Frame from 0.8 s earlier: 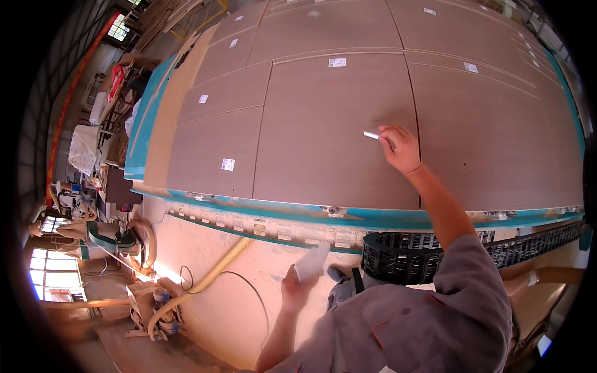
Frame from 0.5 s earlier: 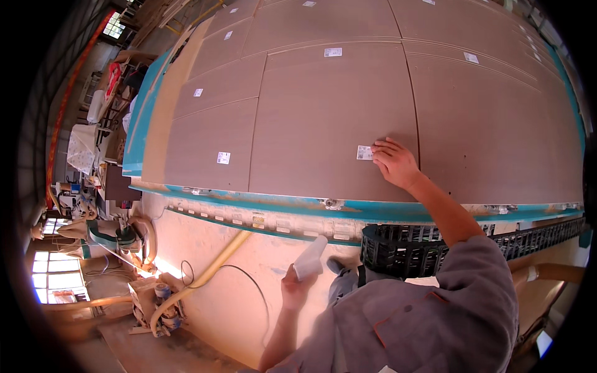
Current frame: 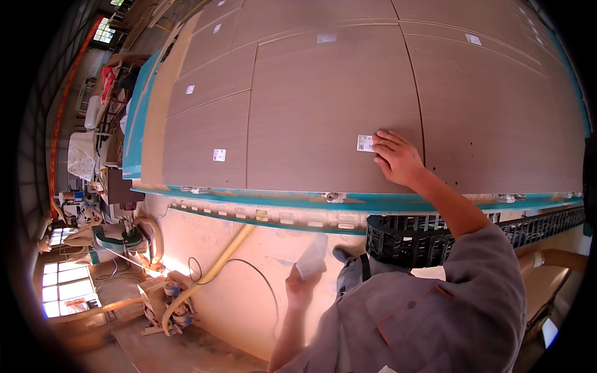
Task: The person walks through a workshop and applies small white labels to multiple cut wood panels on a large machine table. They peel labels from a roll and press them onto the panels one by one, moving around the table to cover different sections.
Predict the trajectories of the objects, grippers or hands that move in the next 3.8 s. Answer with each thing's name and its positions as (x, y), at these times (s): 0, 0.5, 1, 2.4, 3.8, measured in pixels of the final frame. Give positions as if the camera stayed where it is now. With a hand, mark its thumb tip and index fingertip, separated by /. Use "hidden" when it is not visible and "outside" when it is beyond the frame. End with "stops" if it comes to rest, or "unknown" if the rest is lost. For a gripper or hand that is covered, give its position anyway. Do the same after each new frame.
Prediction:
white label backing strip: (312, 257) (322, 250) (326, 271) (469, 249) (519, 269)
small white printed label: hidden hidden (328, 322) (540, 125) (562, 191)
left hand: (316, 273)/(311, 260) (324, 263)/(320, 251) (332, 278)/(335, 262) (473, 270)/(470, 261) (517, 273)/(516, 266)
right hand: (378, 159)/(376, 148) (365, 193)/(366, 160) (349, 291)/(341, 277) (537, 129)/(538, 127) (533, 272)/(534, 269)

